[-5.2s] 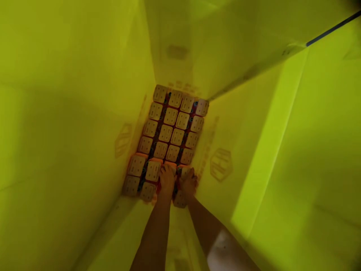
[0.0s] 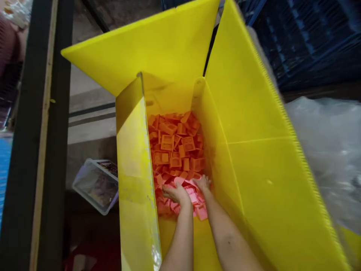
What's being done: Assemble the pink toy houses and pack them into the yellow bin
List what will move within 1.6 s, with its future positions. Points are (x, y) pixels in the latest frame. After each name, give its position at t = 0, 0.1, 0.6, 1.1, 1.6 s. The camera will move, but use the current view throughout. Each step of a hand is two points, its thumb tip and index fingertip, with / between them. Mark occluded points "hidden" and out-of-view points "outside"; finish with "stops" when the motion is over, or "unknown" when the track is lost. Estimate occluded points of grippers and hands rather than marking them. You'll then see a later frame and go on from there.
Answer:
left hand: (172, 182)/(159, 181) (171, 178)/(158, 176) (154, 188)/(142, 185) unknown
right hand: (195, 177)/(200, 175) (195, 178)/(200, 176) (196, 176)/(198, 176) (198, 179)/(199, 176) (200, 186)/(201, 186)

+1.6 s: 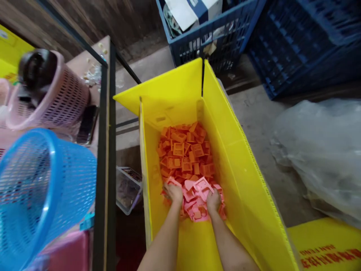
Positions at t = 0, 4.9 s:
bunch of pink toy house parts: (193, 193) (43, 203)
left hand: (179, 182)/(175, 176) (194, 192)/(179, 178)
right hand: (210, 188)/(211, 188) (197, 185)/(195, 184)

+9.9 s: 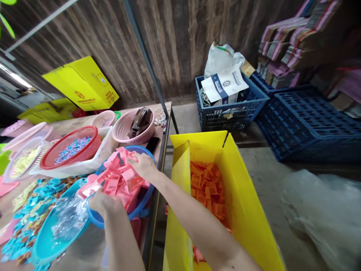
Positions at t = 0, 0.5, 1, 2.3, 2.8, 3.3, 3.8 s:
bunch of pink toy house parts: (116, 179) (142, 177) (142, 177) (142, 177) (142, 177) (142, 177) hidden
bunch of pink toy house parts: hidden hidden hidden (208, 227) (203, 220) (224, 198) (106, 170)
left hand: (100, 183)/(94, 185) (172, 179)/(154, 172) (211, 229)/(206, 223) (192, 209)/(189, 207) (191, 209)/(194, 210) (212, 200)/(214, 199) (95, 187)/(84, 186)
right hand: (128, 159)/(132, 155) (179, 165)/(180, 159) (224, 237)/(231, 234) (216, 235)/(220, 234) (211, 228)/(212, 225) (233, 203)/(233, 197) (121, 178)/(131, 166)

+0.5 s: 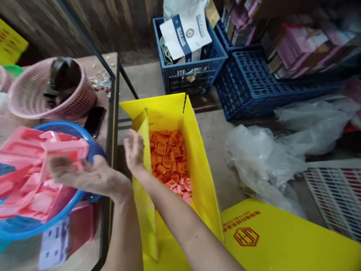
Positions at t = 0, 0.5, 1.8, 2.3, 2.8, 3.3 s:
bunch of pink toy house parts: hidden hidden (174, 181) (169, 177) (180, 159) outside
left hand: (100, 160)/(51, 159) (174, 183)/(170, 179) (159, 172)/(157, 171) (158, 172)/(161, 172) (167, 164)/(170, 163) outside
right hand: (126, 138)/(129, 131) (185, 184)/(190, 180) (180, 184)/(183, 182) (175, 181)/(177, 178) (187, 162)/(189, 156) outside/(27, 154)

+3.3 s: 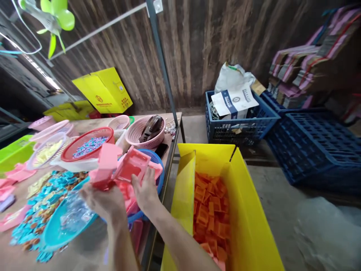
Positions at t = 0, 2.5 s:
left hand: (110, 181)/(102, 178) (197, 219)/(193, 208)
right hand: (133, 176)/(141, 166) outside/(219, 270)

